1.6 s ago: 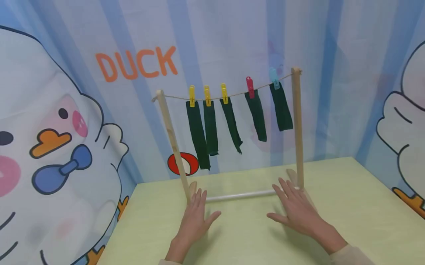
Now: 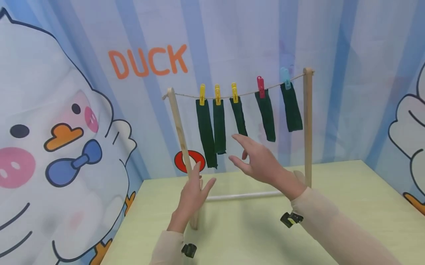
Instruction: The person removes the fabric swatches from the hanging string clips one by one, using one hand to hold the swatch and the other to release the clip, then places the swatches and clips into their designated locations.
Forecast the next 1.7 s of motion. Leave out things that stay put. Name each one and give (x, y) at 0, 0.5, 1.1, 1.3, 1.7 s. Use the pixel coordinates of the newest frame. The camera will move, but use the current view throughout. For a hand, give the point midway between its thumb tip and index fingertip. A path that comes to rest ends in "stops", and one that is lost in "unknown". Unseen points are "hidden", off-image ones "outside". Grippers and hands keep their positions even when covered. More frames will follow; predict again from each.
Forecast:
left hand: (208, 168) (207, 158) (204, 149) (204, 146) (205, 144)
right hand: (229, 147) (224, 122) (213, 96) (207, 90) (206, 90)

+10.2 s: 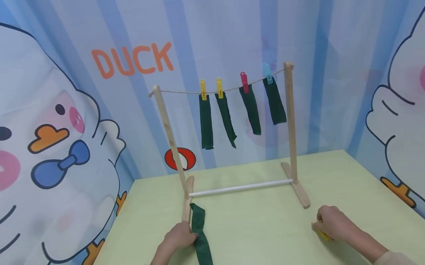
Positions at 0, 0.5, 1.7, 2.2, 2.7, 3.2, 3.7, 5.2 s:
left hand: (195, 229) (198, 227) (197, 205) (199, 180) (201, 162) (201, 150) (204, 144) (210, 141)
right hand: (307, 219) (307, 219) (296, 189) (270, 164) (249, 148) (233, 133) (224, 124) (197, 86)

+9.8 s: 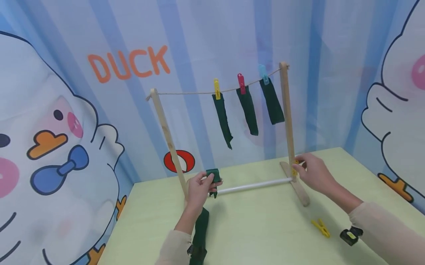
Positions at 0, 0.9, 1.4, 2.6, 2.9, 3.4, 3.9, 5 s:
yellow clothespin: (295, 170) (320, 212) (326, 217) (323, 214) hidden hidden hidden (328, 217)
dark green fabric strip: (213, 177) (217, 196) (217, 203) (219, 224) (217, 230) stops
left hand: (214, 170) (216, 188) (216, 198) (211, 224) (209, 228) (207, 231) (208, 231) (212, 201)
right hand: (286, 160) (307, 197) (309, 204) (313, 204) (313, 205) (313, 205) (313, 204) (296, 189)

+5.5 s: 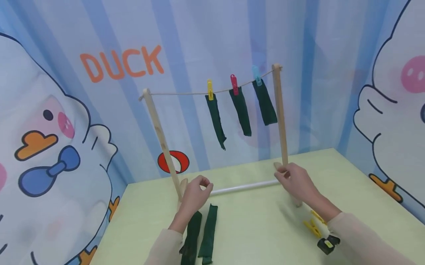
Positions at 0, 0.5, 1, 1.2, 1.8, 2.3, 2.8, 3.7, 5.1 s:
frayed dark green fabric strip: (216, 121) (216, 121) (216, 121) (216, 121) (216, 121) (216, 121) (216, 121) (214, 123) (221, 142)
left hand: (211, 180) (211, 156) (211, 145) (212, 142) (212, 138) (216, 134) (218, 133) (215, 135) (219, 137)
right hand: (271, 170) (252, 150) (236, 133) (233, 124) (226, 111) (221, 100) (214, 94) (205, 90) (208, 92)

